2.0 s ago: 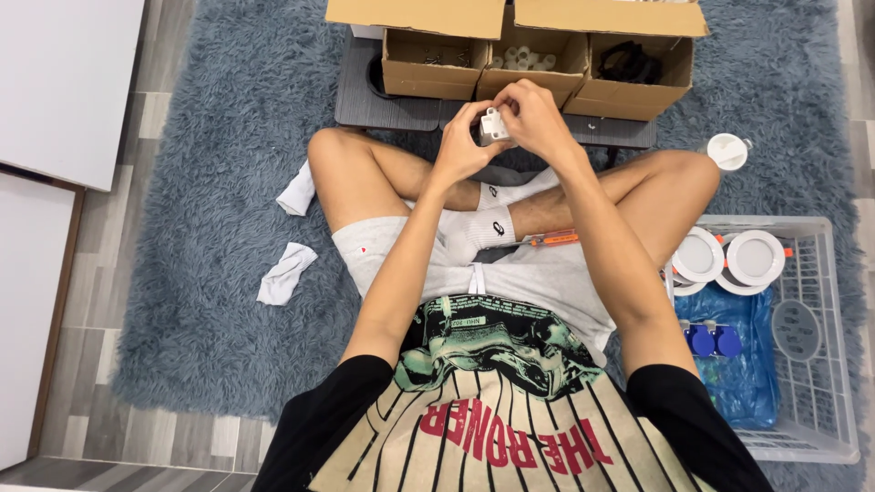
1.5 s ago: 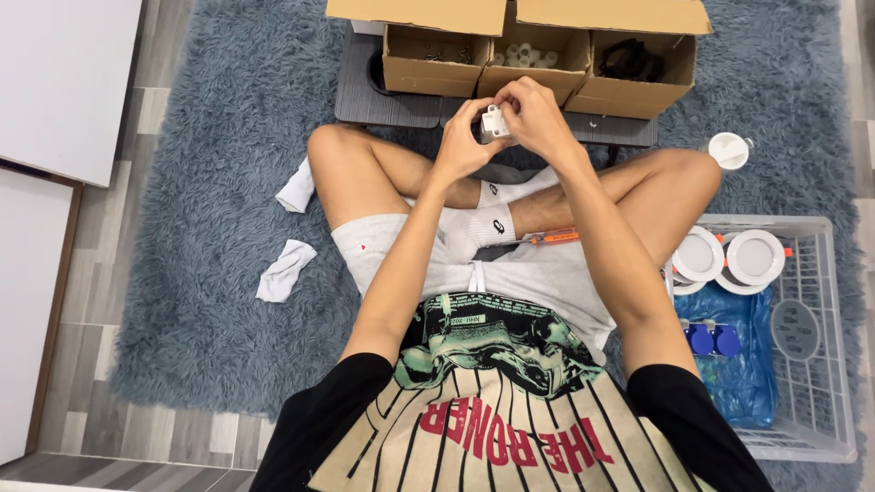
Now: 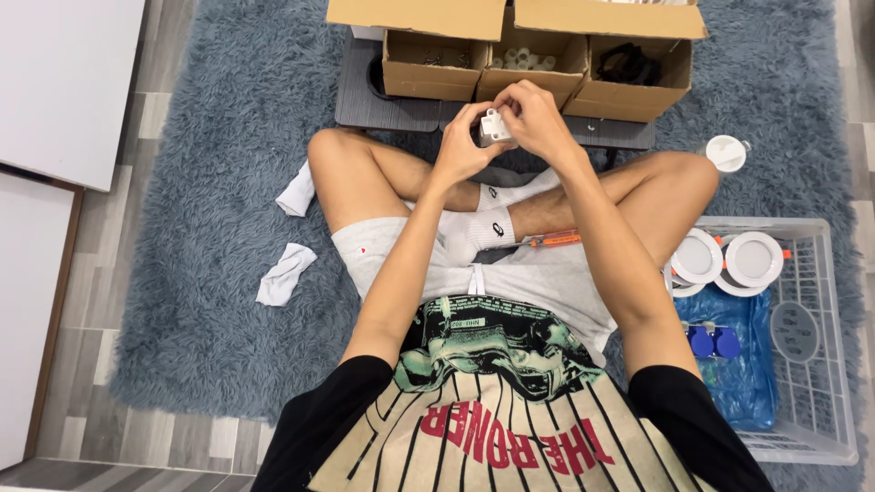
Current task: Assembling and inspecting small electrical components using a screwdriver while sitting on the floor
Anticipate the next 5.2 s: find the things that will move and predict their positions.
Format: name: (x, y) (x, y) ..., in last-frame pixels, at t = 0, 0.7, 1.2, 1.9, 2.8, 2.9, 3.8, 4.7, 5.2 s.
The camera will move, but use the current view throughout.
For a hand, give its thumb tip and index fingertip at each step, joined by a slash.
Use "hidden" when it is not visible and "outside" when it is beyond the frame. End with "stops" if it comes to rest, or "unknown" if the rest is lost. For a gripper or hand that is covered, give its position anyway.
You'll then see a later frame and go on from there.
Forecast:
white plastic socket housing: (494, 126) (493, 125) (493, 125) (493, 126) (495, 127) (495, 125) (483, 134) (479, 172) (483, 187)
left hand: (508, 146)/(495, 107) (509, 147)/(496, 107) (510, 146)/(495, 107) (508, 147)/(495, 108) (507, 147)/(495, 110) (509, 147)/(497, 107) (499, 155)/(484, 115) (483, 202)/(484, 165) (466, 184)/(476, 148)
right hand: (506, 110)/(499, 107) (507, 110)/(498, 107) (505, 110)/(498, 106) (507, 111)/(498, 108) (508, 118)/(501, 112) (511, 122)/(505, 116) (533, 123)/(529, 116) (502, 166)/(490, 144) (480, 212)/(497, 151)

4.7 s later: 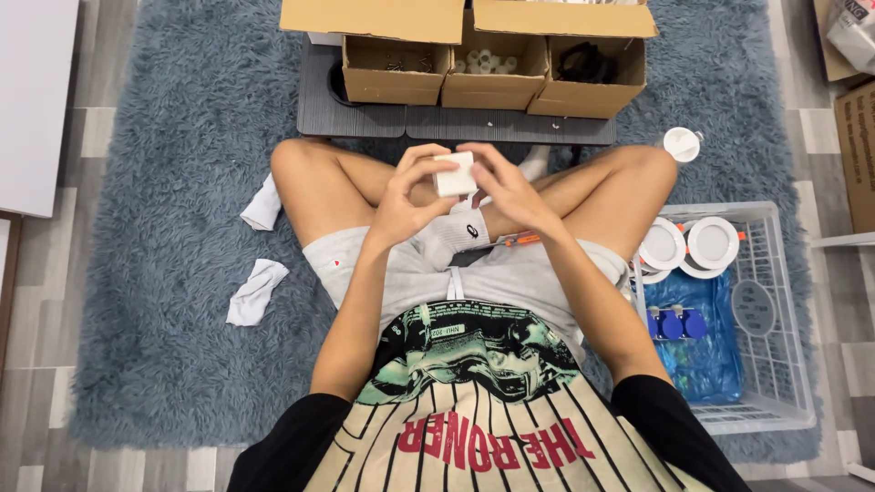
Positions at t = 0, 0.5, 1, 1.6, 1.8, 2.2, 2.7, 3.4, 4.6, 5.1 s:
white plastic socket housing: (454, 174) (459, 188) (465, 184) (460, 182) (468, 184) (469, 193) (477, 191) (476, 193) (474, 188) (474, 185)
left hand: (460, 203)/(459, 166) (442, 186)/(449, 150) (437, 178)/(454, 144) (458, 198)/(448, 141) (479, 216)/(459, 151) (455, 204)/(460, 157) (468, 220)/(459, 152) (472, 226)/(466, 163) (468, 229)/(455, 157) (467, 220)/(456, 159)
right hand: (477, 166)/(463, 145) (458, 213)/(471, 151) (450, 203)/(475, 142) (462, 214)/(481, 148) (470, 209)/(481, 151) (476, 220)/(479, 171) (484, 206)/(487, 160) (486, 212)/(489, 159) (488, 213)/(492, 150) (486, 208)/(495, 142)

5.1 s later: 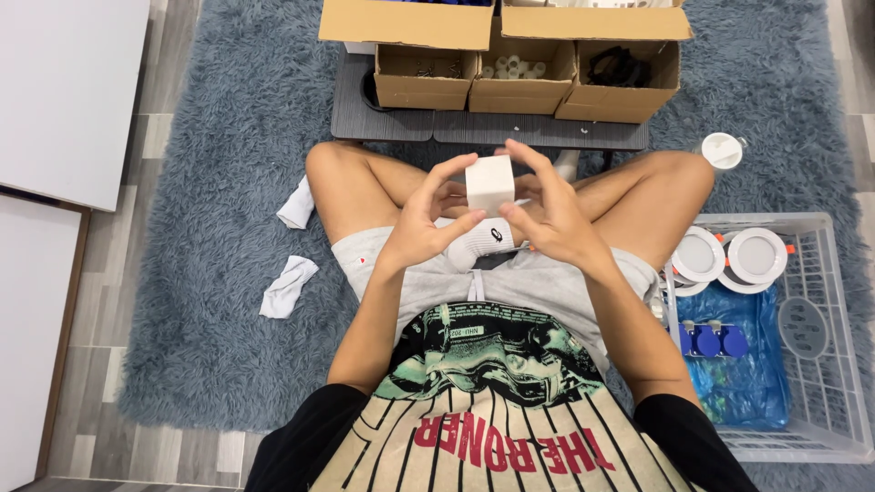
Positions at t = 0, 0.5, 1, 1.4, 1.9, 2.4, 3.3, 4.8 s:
right hand: (501, 207)/(511, 142) (491, 222)/(501, 151) (496, 217)/(502, 157) (493, 218)/(500, 161) (501, 210)/(505, 151) (495, 230)/(504, 150) (496, 227)/(496, 171) (504, 219)/(505, 154)

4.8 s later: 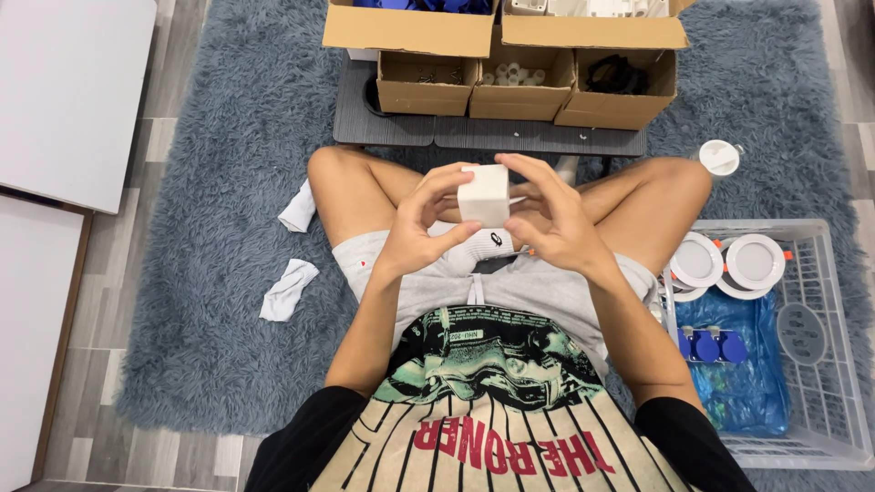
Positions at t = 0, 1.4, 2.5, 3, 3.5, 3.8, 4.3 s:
white plastic socket housing: (484, 195) (482, 200) (485, 200) (482, 206) (488, 174) (495, 116) hidden
left hand: (479, 226)/(472, 174) (480, 229)/(470, 163) (480, 233)/(475, 181) (475, 226)/(472, 177) (475, 200)/(467, 142) (473, 163)/(462, 114) (502, 182)/(501, 164)
right hand: (504, 221)/(505, 157) (498, 222)/(502, 166) (500, 222)/(503, 163) (490, 247)/(493, 175) (499, 211)/(500, 144) (504, 151)/(507, 91) outside

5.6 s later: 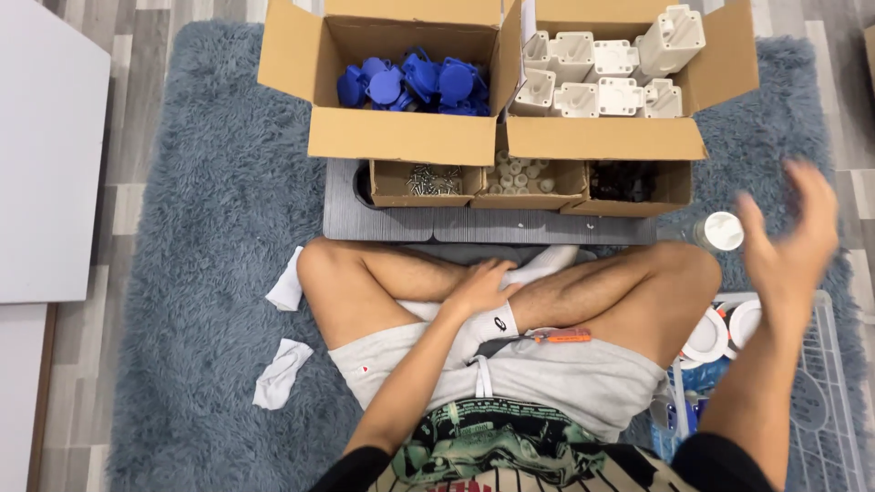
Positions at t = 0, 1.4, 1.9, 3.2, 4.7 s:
white socket with blue cap: hidden (764, 421) (580, 275) (460, 215) (459, 220)
left hand: (518, 285)/(513, 263) (562, 262)/(544, 245) (516, 288)/(515, 244) (450, 223)/(458, 208) (463, 223)/(437, 224)
right hand: (741, 202)/(788, 165) (757, 407)/(784, 408) (596, 279)/(596, 251) (506, 230)/(504, 224) (457, 241)/(464, 211)

